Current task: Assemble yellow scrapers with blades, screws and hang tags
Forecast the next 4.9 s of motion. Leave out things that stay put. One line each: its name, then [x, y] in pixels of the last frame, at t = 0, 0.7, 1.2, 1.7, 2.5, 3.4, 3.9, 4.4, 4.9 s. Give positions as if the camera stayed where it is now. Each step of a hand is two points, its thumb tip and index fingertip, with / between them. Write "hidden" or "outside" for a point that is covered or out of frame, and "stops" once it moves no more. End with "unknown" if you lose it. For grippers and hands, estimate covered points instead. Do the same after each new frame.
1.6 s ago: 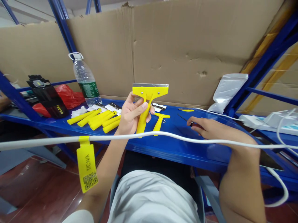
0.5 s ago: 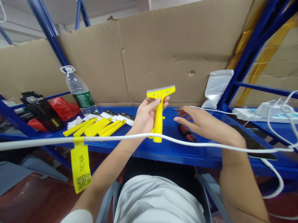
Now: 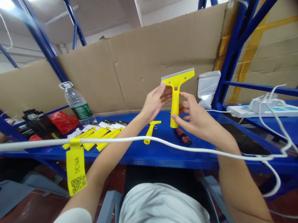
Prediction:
yellow scraper with fitted blade: [176, 93] [172, 97] [172, 97] [222, 83] [202, 98] [188, 100] [183, 105] [169, 118] [169, 119]
black and white hang tag: hidden [150, 116] [150, 113] [166, 103] [171, 105] [178, 106] [196, 91] [180, 103] [181, 103]
left hand: [167, 83]/[172, 90] [153, 118]/[145, 115] [153, 119]/[147, 107] [167, 119]/[159, 89] [176, 123]/[167, 94] [179, 112]/[177, 115] [181, 117]/[176, 115] [178, 108]/[175, 114] [179, 107]/[174, 111]
right hand: [171, 117]/[175, 94] [173, 119]/[168, 98] [174, 117]/[166, 102] [189, 99]/[199, 76] [178, 104]/[180, 100] [179, 107]/[177, 107] [196, 93]/[200, 91] [179, 104]/[186, 100] [183, 102]/[184, 98]

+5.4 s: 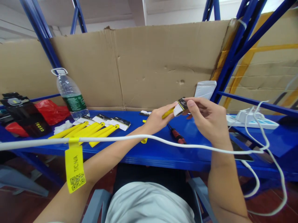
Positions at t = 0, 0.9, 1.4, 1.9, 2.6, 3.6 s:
yellow scraper with fitted blade: [169, 113] [169, 115] [168, 111] [156, 108] [117, 130] [126, 125]
black and white hang tag: [182, 107] [182, 108] [181, 107] [163, 91] [128, 117] [137, 120]
yellow scraper body: [145, 138] [145, 138] [145, 138] [145, 138] [145, 138] [145, 129]
left hand: [177, 113]/[178, 109] [180, 115]/[173, 106] [173, 113]/[173, 105] [162, 94]/[158, 106] [128, 118]/[121, 123] [149, 127]/[148, 123]
right hand: [186, 103]/[184, 101] [189, 110]/[183, 109] [189, 104]/[184, 104] [186, 103]/[185, 106] [178, 111]/[178, 117] [177, 136]/[177, 138]

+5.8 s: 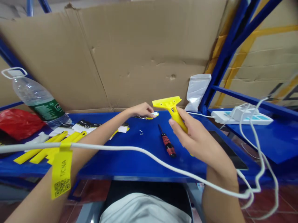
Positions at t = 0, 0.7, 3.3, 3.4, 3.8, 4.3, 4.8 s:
yellow scraper body: [174, 113] [152, 117] [144, 132] [143, 134] [146, 132] [145, 134] [153, 132]
metal scraper blade: [154, 114] [135, 136] [131, 148] [131, 148] [131, 148] [131, 148] [134, 145]
yellow clamp plate: [151, 117] [139, 141] [132, 150] stops
left hand: [156, 119]/[152, 118] [140, 140]/[143, 140] unknown
right hand: [169, 120]/[167, 112] [153, 128]/[156, 120] [147, 138]/[146, 124] [147, 139]/[145, 125] [149, 136]/[147, 122] [148, 136]/[144, 125] [149, 130]/[152, 131]

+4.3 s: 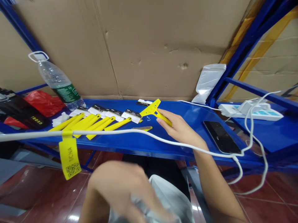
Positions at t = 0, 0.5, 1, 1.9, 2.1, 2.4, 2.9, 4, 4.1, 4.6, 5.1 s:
yellow scraper body: [157, 114] [164, 113] [162, 121] [158, 130] [155, 134] [153, 137] [153, 138] [166, 127] [166, 128] [162, 130] [158, 134]
metal scraper blade: [142, 128] [143, 127] [136, 119] [124, 110] [129, 111] [137, 116] [141, 121] [163, 105] [162, 105] [155, 108] [146, 115]
yellow clamp plate: [145, 129] [145, 129] [145, 129] hidden hidden hidden hidden [142, 126] [142, 125] [125, 113] [114, 116]
left hand: outside [142, 128]/[141, 125] [138, 120]/[137, 114] [124, 113]/[126, 118] [130, 116]/[131, 117] [139, 121]/[141, 116] [140, 123]/[144, 119] [139, 129]/[143, 127] [138, 128]/[143, 125] [124, 112]/[122, 107] [114, 108]/[120, 108]
right hand: [157, 120]/[153, 111] [158, 114]/[160, 116] [153, 114]/[159, 118] [144, 123]/[151, 130] [140, 127]/[144, 132] [136, 130]/[142, 135] [135, 131]/[143, 139] [162, 106]/[160, 120] [161, 107]/[160, 120] [156, 109]/[157, 126] [146, 115]/[150, 129]

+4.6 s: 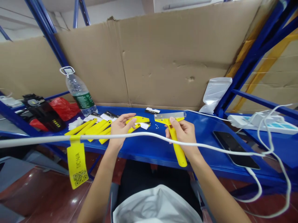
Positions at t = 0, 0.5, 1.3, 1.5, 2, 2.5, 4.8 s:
yellow scraper body: [174, 136] [170, 141] [166, 144] [163, 146] [159, 144] [160, 144] [174, 127]
metal scraper blade: [169, 115] [161, 121] [160, 122] [159, 123] [155, 121] [157, 121] [170, 106]
yellow clamp plate: [138, 120] [131, 122] [158, 128] [157, 128] [153, 125] [155, 125] [170, 111]
left hand: [137, 118]/[135, 114] [131, 115]/[134, 115] [150, 129]/[153, 124] [149, 128]/[153, 125] [149, 126]/[150, 122] [149, 128]/[152, 124] unknown
right hand: [169, 117]/[168, 133] [159, 122]/[162, 136] [155, 127]/[157, 137] [152, 128]/[154, 138] [157, 123]/[153, 139] [152, 126]/[153, 140] [166, 114]/[168, 125]

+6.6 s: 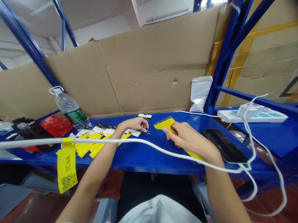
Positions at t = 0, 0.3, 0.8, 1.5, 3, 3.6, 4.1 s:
yellow scraper body: [177, 135] [176, 135] [177, 128] [153, 137] [163, 132] [166, 129] [166, 129]
metal scraper blade: [162, 120] [164, 117] [172, 107] [155, 117] [162, 110] [167, 107] [165, 108]
yellow clamp plate: [164, 124] [166, 122] [172, 111] [154, 120] [162, 113] [166, 110] [165, 111]
small silver screw: [148, 131] [148, 131] [145, 112] [147, 118] [155, 113] [159, 110] [159, 111]
left hand: [146, 133]/[147, 130] [148, 132]/[147, 132] [147, 113]/[147, 114] [149, 119]/[147, 118] [151, 130]/[149, 129] [148, 135]/[148, 134] [148, 134]/[148, 133]
right hand: [164, 129]/[170, 138] [163, 126]/[171, 137] [167, 113]/[170, 122] [146, 123]/[151, 123] [157, 119]/[161, 117] [162, 116]/[166, 114] [161, 117]/[165, 115]

